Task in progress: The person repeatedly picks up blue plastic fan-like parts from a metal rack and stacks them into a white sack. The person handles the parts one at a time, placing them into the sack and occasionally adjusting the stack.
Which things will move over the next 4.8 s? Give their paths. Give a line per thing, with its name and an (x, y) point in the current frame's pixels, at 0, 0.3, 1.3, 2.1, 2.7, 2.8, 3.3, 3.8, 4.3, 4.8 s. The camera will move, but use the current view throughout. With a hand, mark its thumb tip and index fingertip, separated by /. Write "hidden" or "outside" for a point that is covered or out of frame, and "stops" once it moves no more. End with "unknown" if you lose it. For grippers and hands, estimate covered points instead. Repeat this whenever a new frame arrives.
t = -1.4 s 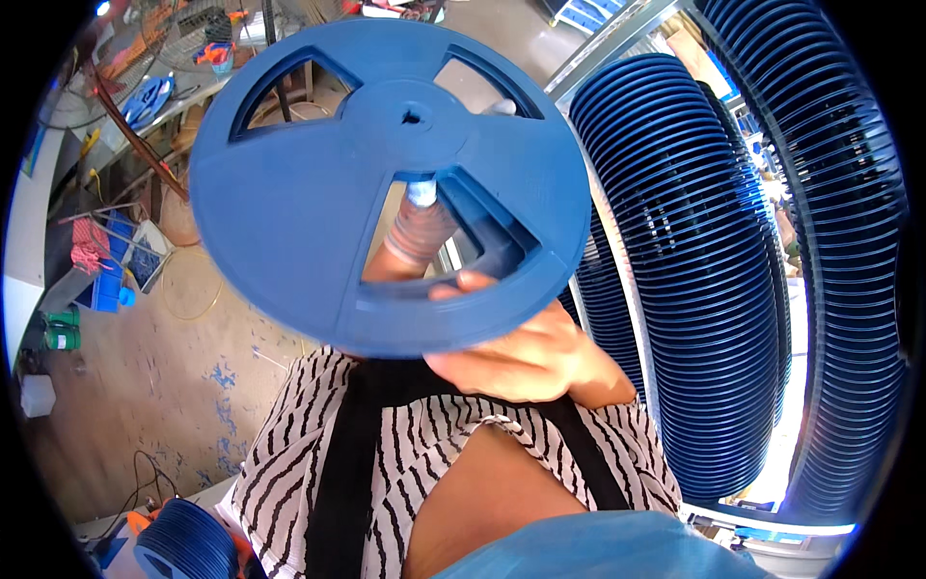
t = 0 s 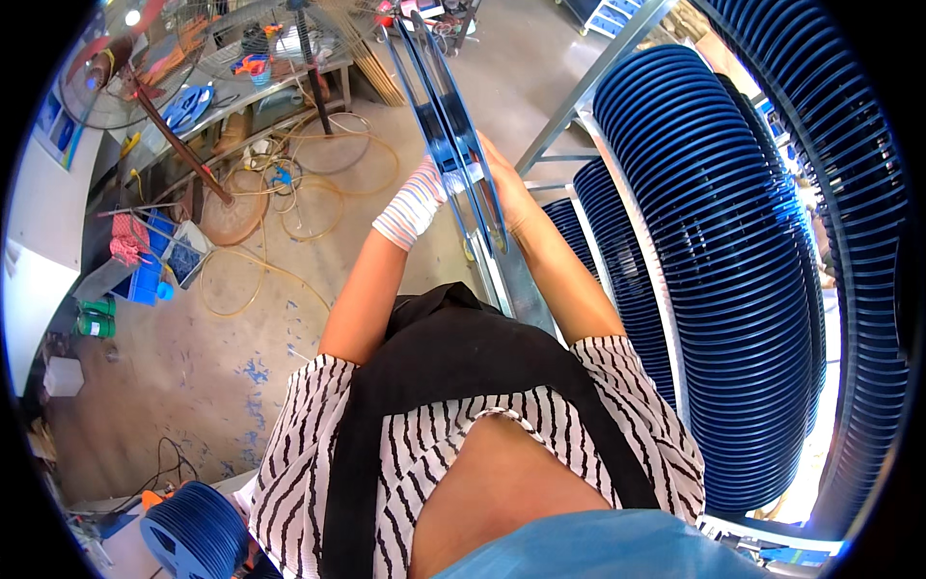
pair of blue plastic reels: (446, 133) (437, 141) (433, 142) (455, 158) (473, 170) (474, 174) (478, 211) (460, 278) (590, 527) (585, 564)
left hand: (474, 169)/(473, 155) (452, 155)/(456, 148) (405, 182)/(461, 152) (478, 187)/(483, 159) (470, 184)/(474, 183) (487, 201)/(481, 197) (497, 234)/(502, 212) (475, 322)/(480, 320) (523, 495)/(525, 484) (528, 413)/(510, 407)
right hand: (479, 141)/(456, 123) (485, 187)/(462, 147) (548, 162)/(542, 154) (485, 166)/(479, 136) (488, 172)/(475, 151) (491, 176)/(479, 154) (508, 206)/(503, 185) (515, 324)/(513, 307) (594, 569)/(595, 573) (487, 495)/(505, 502)

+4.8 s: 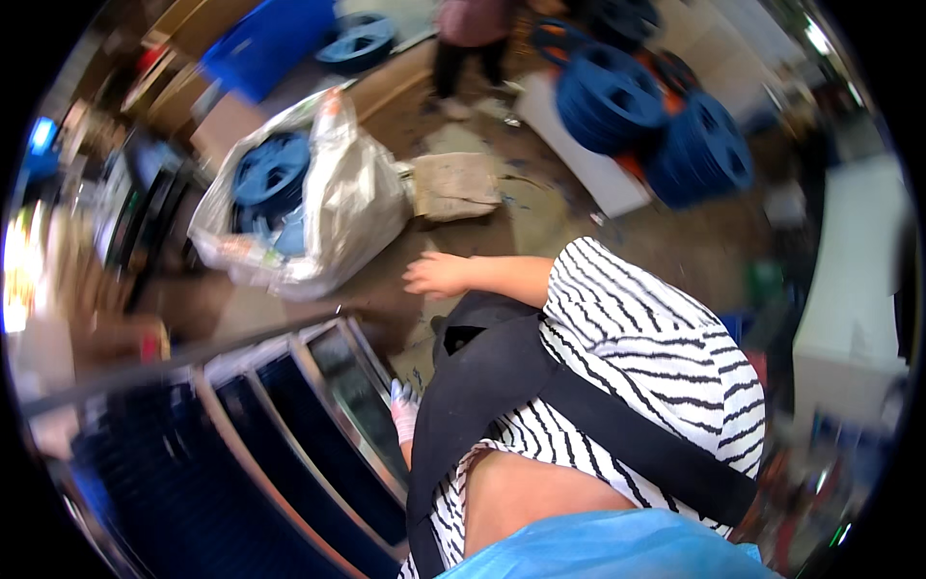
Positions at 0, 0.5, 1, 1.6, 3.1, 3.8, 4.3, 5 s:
pair of blue plastic reels: (716, 140) (716, 140) (716, 140) (722, 123) (409, 364) (389, 398) (313, 406) (257, 390)
left hand: (392, 382)/(406, 376) (350, 222)/(352, 219) (464, 236)/(459, 234) (493, 250)/(482, 246) (431, 375)/(388, 381) (390, 399)/(397, 383) (339, 403)/(335, 385) (269, 397)/(262, 377)
right hand: (433, 302)/(408, 290) (627, 255)/(630, 255) (723, 200)/(723, 180) (727, 183)/(729, 167) (433, 384)/(394, 375) (387, 369)/(376, 375) (345, 396)/(345, 397) (302, 380)/(298, 379)

